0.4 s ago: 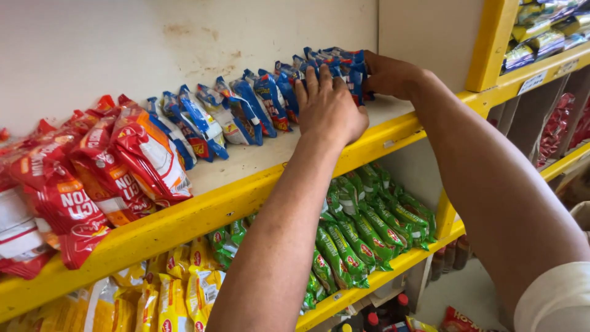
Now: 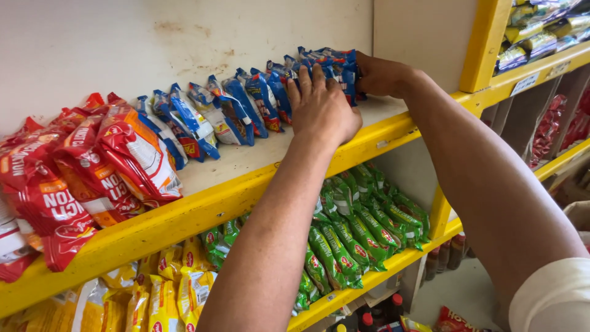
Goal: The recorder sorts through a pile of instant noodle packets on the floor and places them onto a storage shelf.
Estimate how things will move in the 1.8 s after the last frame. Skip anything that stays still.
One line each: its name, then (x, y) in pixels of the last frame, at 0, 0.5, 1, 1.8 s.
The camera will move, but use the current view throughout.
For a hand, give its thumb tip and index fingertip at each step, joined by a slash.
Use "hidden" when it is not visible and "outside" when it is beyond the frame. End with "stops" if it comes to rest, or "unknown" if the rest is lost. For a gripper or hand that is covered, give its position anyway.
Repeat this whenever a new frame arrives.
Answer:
left hand: (353, 110)/(329, 79) (352, 104)/(334, 85) (335, 94)/(333, 91) outside
right hand: (352, 91)/(339, 72) (359, 92)/(345, 63) (399, 53)/(389, 48) (269, 314)/(254, 324)

